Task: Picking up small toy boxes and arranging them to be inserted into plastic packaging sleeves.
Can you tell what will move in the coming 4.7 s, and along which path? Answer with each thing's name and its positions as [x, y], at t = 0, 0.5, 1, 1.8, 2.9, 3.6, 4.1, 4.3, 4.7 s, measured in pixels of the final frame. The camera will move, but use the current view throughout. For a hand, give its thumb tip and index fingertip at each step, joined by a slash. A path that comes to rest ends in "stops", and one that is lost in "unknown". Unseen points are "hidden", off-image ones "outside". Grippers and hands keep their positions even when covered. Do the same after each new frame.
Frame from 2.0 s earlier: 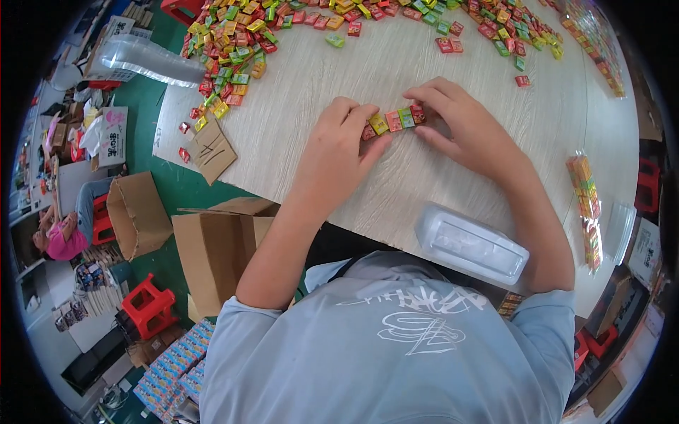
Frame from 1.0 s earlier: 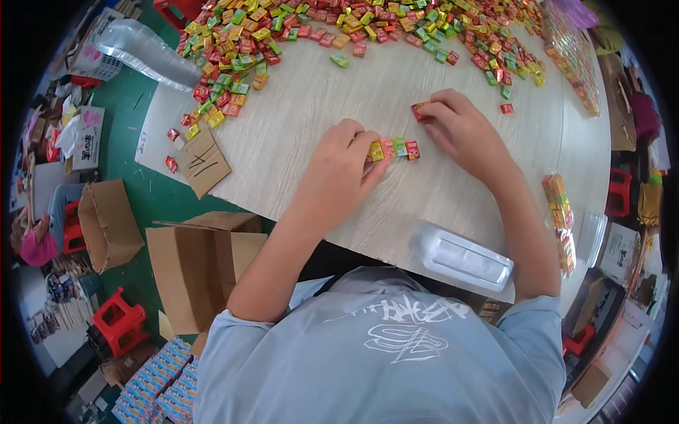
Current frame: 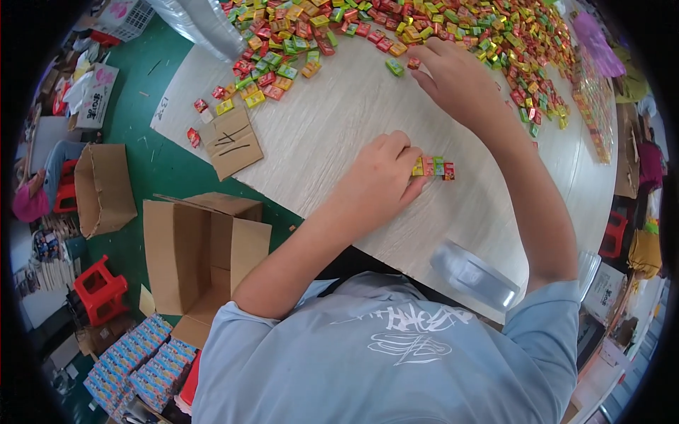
row of small colorful toy boxes: [429, 166] [428, 168] [435, 166] [477, 278] [475, 272] [471, 271] [469, 272] [479, 280] [560, 297]
clear plastic packaging sleeve: [477, 277] [477, 277] [477, 277] [477, 277] [475, 271] [470, 270] [468, 272] [479, 279] [561, 294]
small orange toy box: [398, 49] [445, 94] [453, 169] [497, 292] hidden hidden hidden hidden hidden
left hand: [417, 181]/[417, 156] [420, 183]/[420, 160] [416, 179]/[428, 154] [449, 280]/[481, 266] [443, 273]/[471, 252] [439, 273]/[475, 238] [441, 277]/[475, 238] [446, 280]/[482, 237] [449, 280]/[495, 234]
right hand: [422, 72]/[417, 56] [454, 102]/[450, 91] [449, 182]/[448, 160] [484, 298]/[500, 280] [476, 290]/[492, 277] [465, 291]/[479, 284] [464, 288]/[478, 282] [472, 295]/[488, 287] [557, 309]/[564, 303]

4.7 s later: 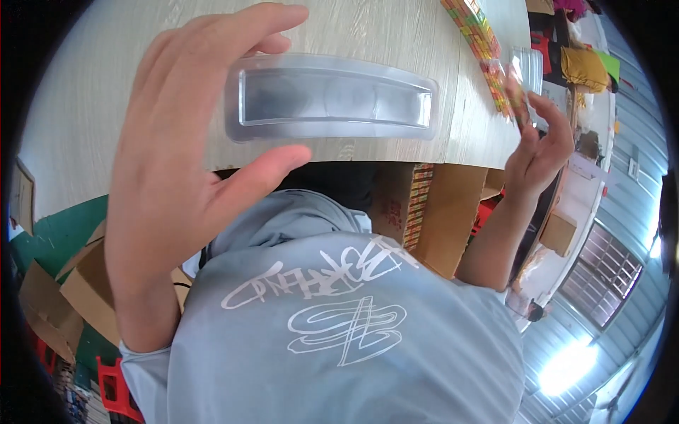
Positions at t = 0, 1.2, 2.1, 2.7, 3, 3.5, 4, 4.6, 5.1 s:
row of small colorful toy boxes: [517, 98] [525, 94] [525, 92] [524, 25] outside outside outside outside outside
clear plastic packaging sleeve: [517, 93] [507, 86] [512, 87] [509, 20] outside outside outside outside outside
stack of filled toy box sleeves: [470, 26] [470, 26] [467, 25] outside outside outside outside outside hidden
stack of filled toy box sleeves: [496, 87] [495, 85] [501, 85] [496, 18] outside outside outside outside outside
left hand: [274, 137]/[295, 5] outside [430, 14]/[465, 16] outside outside outside unknown
right hand: [521, 117]/[529, 105] [481, 93]/[493, 81] [480, 98]/[493, 90] [477, 31]/[486, 18] outside outside outside outside outside

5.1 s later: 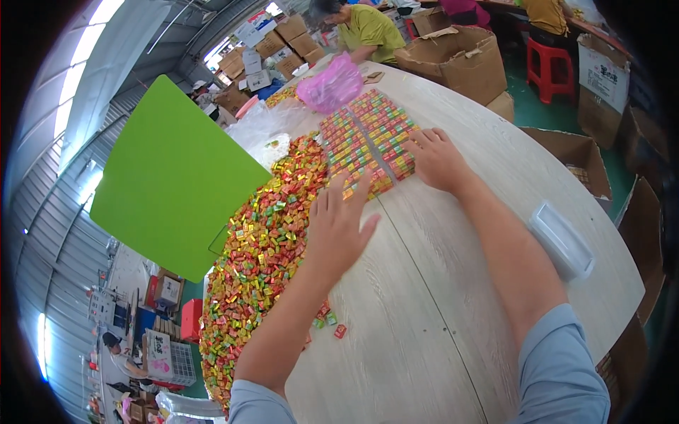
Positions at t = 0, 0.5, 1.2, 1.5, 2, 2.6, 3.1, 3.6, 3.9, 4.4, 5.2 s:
stack of clear plastic sleeves: hidden hidden hidden hidden hidden outside outside [293, 416] [279, 410] [295, 382] [346, 393]
left hand: [373, 218]/[367, 176] outside outside outside outside outside outside outside [305, 418]/[290, 405] [302, 388]/[287, 365] outside/[360, 408]
right hand: [423, 162]/[408, 146] [426, 161]/[413, 148] [427, 161]/[418, 151] [426, 161]/[418, 153] [429, 159]/[421, 151] [444, 227]/[442, 207] [465, 255]/[469, 250] [469, 261]/[468, 255] [470, 267]/[468, 259] [463, 282]/[462, 269] [464, 279]/[463, 261]

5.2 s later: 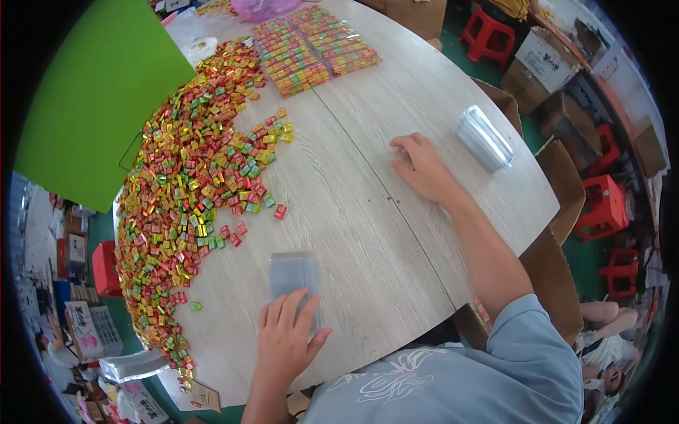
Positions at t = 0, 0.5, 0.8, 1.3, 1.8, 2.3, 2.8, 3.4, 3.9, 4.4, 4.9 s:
stack of clear plastic sleeves: [294, 288] [306, 289] [303, 301] [302, 302] [301, 304] [270, 292] [275, 284] [273, 281] [276, 286] [282, 281] [287, 278]
right hand: [394, 163]/[392, 148] [402, 63]/[404, 49] [390, 62]/[393, 49] [373, 67]/[388, 50] [372, 67]/[389, 48] [373, 54]/[390, 50] [361, 55]/[381, 64] [364, 54]/[386, 56] [364, 57]/[385, 56] [324, 61]/[329, 44] [289, 95]/[286, 80]

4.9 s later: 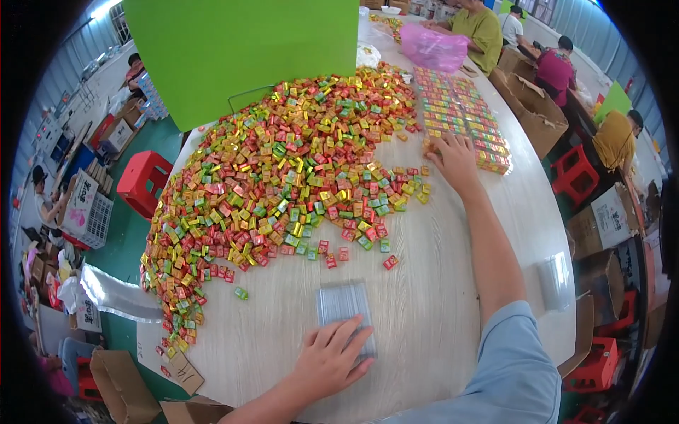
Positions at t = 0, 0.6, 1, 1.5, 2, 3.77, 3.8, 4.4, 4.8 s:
stack of clear plastic sleeves: [345, 317] [343, 317] [344, 318] [344, 318] [350, 322] [357, 393] stops
small red toy box: [389, 262] [389, 262] [389, 262] [389, 262] [389, 262] [397, 236] [396, 235] [385, 257] [376, 274]
small green toy box: [384, 245] [384, 245] [384, 245] [384, 245] [384, 245] [384, 245] [384, 245] [371, 269] [365, 279]
small pink toy box: [343, 253] [343, 253] [343, 253] [343, 253] [343, 253] [343, 253] [343, 253] [357, 270] [357, 280]
left hand: [368, 362]/[368, 333] [365, 364]/[364, 334] [364, 364]/[365, 334] [367, 362]/[366, 331] [370, 355]/[368, 331] [325, 298]/[319, 281] [327, 290]/[323, 272] [351, 292]/[354, 268] [354, 299]/[358, 277]
right hand: [428, 157]/[433, 142] [426, 159]/[420, 147] [425, 160]/[419, 146] [427, 160]/[421, 147] [430, 155]/[429, 141] [396, 243]/[393, 232] [395, 243]/[392, 232] [381, 277]/[375, 264] [378, 283]/[370, 268]

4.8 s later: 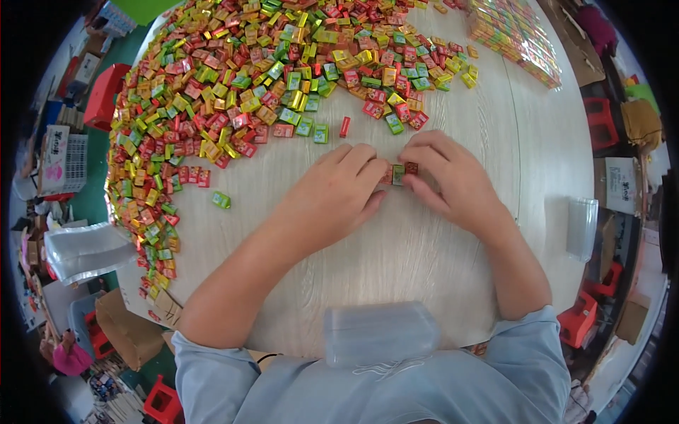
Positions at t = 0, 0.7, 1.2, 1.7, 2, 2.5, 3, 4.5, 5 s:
small red toy box: [411, 169] [413, 172] [413, 172] [413, 172] [413, 172] [414, 181] [417, 188] [415, 181] [415, 181]
small green toy box: [398, 175] [401, 174] [401, 174] [401, 174] [401, 174] [401, 183] [403, 188] [403, 182] [403, 182]
small red toy box: [362, 167] [362, 167] [362, 167] [362, 167] [362, 167] [380, 175] [378, 182] stops
small yellow toy box: hidden [380, 113] [431, 153] [428, 168] [428, 168] [425, 180] [428, 190] [426, 178] [426, 178]
small dark red toy box: [282, 130] hidden hidden [355, 167] [357, 175] [363, 191] [367, 199] hidden [338, 158]
left hand: [377, 200]/[386, 170] [351, 147]/[342, 127] [350, 156]/[350, 144] [350, 174]/[351, 154] [352, 192]/[361, 162] [365, 203]/[378, 172] [368, 207]/[377, 176] [251, 114]/[226, 78] [353, 165]/[358, 128]
right hand: [411, 180]/[403, 159] [397, 131]/[389, 112] [437, 147]/[441, 143] [437, 163]/[447, 164] [427, 183]/[424, 151] [416, 202]/[408, 165] [411, 209]/[408, 175] [410, 202]/[412, 151] [440, 125]/[434, 105]

